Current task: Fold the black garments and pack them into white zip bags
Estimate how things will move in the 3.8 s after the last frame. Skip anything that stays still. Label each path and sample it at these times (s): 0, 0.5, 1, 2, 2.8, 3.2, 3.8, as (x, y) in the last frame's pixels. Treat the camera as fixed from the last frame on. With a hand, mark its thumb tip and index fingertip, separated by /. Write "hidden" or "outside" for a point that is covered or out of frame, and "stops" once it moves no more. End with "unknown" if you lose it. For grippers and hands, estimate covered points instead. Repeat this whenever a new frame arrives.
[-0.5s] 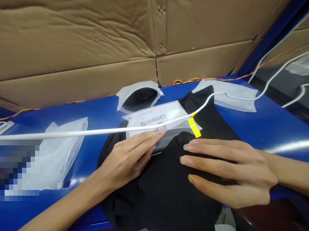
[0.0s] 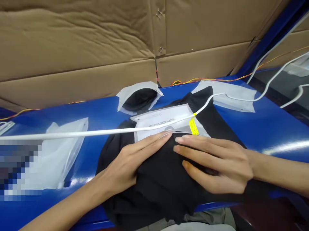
black garment: (168, 167) (167, 154) (168, 147) (170, 144) (167, 137) (166, 137) (169, 137)
left hand: (154, 159)/(174, 136) (139, 148)/(167, 138) (148, 148)/(164, 149) (149, 147)/(170, 141) (143, 148)/(166, 141) (141, 147)/(166, 139) (154, 148)/(169, 128)
right hand: (187, 167)/(186, 170) (193, 140)/(172, 139) (194, 136)/(177, 132) (192, 138)/(172, 132) (190, 139)/(172, 132) (177, 151)/(175, 127) (189, 142)/(181, 142)

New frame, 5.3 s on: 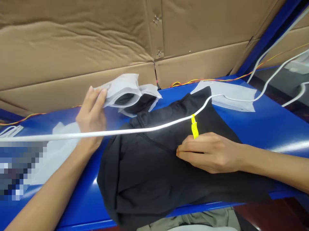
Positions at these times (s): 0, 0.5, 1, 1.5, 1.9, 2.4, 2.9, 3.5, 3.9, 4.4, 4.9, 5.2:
white zip bag: (120, 90) (128, 92) (122, 93) (105, 104) stops
black garment: (124, 99) (131, 99) (122, 95) (103, 111) stops
black garment with orange logo: (169, 176) (169, 176) (169, 176) (169, 176) (169, 176) (175, 178) (171, 191) (166, 200) (169, 190) (170, 144) stops
left hand: (98, 104)/(106, 91) (114, 110)/(125, 97) (116, 115)/(114, 92) (161, 171)/(172, 140) (159, 170)/(170, 142) (154, 223)/(150, 194) (129, 204)/(115, 194) (121, 198)/(114, 189) (116, 187)/(103, 176) (130, 121)/(121, 129) (136, 133)/(136, 124) (138, 157)/(150, 136)
right hand: (188, 156)/(180, 158) (187, 156)/(179, 158) (184, 156)/(178, 157) (182, 153)/(171, 144) (183, 153)/(171, 143) (205, 196)/(209, 191) (219, 195)/(224, 185) (220, 213)/(216, 204) (220, 186)/(203, 172) (199, 124)/(191, 116) (191, 121)/(188, 116) (191, 120)/(189, 114)

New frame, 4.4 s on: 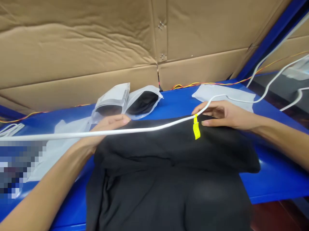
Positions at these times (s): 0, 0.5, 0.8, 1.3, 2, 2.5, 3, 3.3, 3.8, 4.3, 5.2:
black garment with orange logo: (174, 144) (174, 144) (174, 144) (176, 140) (182, 145) (184, 146) (163, 159) (157, 144) (155, 143) (158, 139) (162, 141)
left hand: (135, 121)/(125, 128) (140, 133)/(140, 125) (143, 156)/(154, 135) (143, 163)/(174, 145) (143, 159)/(176, 155) (143, 159)/(177, 154) (168, 188)/(173, 143) (143, 133)/(155, 127) (143, 125)/(142, 116) (146, 126)/(141, 118) (150, 127)/(133, 106)
right hand: (202, 126)/(194, 118) (194, 122)/(190, 118) (194, 122)/(191, 116) (198, 113)/(200, 113) (201, 122)/(192, 117) (200, 127)/(192, 123) (200, 155)/(173, 127) (188, 172)/(167, 141) (186, 165)/(171, 133) (190, 145)/(169, 134) (194, 137)/(180, 135)

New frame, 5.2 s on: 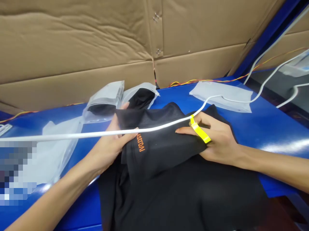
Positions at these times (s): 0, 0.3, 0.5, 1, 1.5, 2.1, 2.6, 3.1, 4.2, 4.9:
black garment with orange logo: (157, 141) (157, 138) (159, 139) (171, 132) (172, 130) (170, 132) (168, 133) (166, 134) (168, 134) (167, 136)
white zip bag: (51, 151) (51, 151) (51, 151) (51, 151) (51, 151) (51, 151) (51, 151) (51, 151) (45, 147) hidden
left hand: (145, 127)/(128, 105) (143, 130)/(113, 99) (141, 130)/(137, 105) (151, 154)/(163, 127) (154, 168)/(167, 141) (159, 167)/(168, 141) (160, 164)/(161, 144) (146, 155)/(158, 151) (97, 125)/(88, 135) unknown
right hand: (190, 137)/(176, 134) (190, 149)/(177, 132) (182, 136)/(181, 121) (191, 121)/(188, 102) (187, 130)/(184, 108) (189, 140)/(174, 117) (182, 159)/(170, 132) (190, 145)/(174, 146) (190, 148)/(182, 137) (190, 147)/(181, 138)

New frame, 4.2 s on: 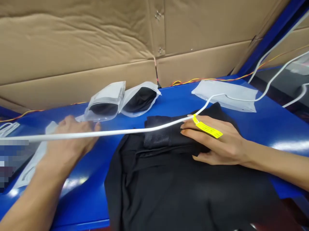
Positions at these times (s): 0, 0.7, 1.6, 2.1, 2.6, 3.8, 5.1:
black garment with orange logo: (169, 133) (168, 135) (167, 140) (169, 174) (170, 180) (165, 183) (163, 170)
white zip bag: (48, 144) hidden (143, 119) (148, 122) (154, 126) (162, 127) (159, 120)
right hand: (191, 148)/(183, 136) (191, 147)/(182, 137) (193, 140)/(179, 141) (195, 162)/(195, 168) (202, 164)/(184, 165) (186, 184)/(185, 202) (185, 147)/(169, 141)

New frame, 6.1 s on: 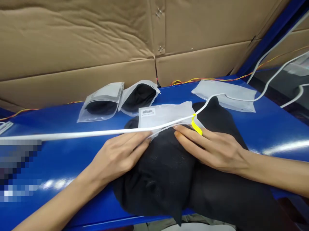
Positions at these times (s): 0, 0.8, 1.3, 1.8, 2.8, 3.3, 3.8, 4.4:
black garment with orange logo: (165, 167) (174, 153) (174, 144) (169, 141) (165, 130) (165, 133) (165, 135) (182, 109)
white zip bag: (167, 118) (165, 120) (168, 130) (165, 125) (163, 127) (163, 130) (163, 129) (182, 106)
left hand: (144, 148)/(158, 139) (150, 151)/(165, 142) (153, 170)/(176, 162) (152, 150)/(168, 139) (148, 144)/(164, 137) (146, 145)/(162, 138) (147, 145)/(162, 138) (165, 184)/(180, 153)
right hand: (193, 140)/(177, 137) (199, 140)/(170, 138) (199, 137)/(177, 129) (192, 141)/(163, 136) (191, 139)/(176, 135) (181, 143)/(167, 144) (190, 138)/(170, 134) (207, 105)/(194, 100)

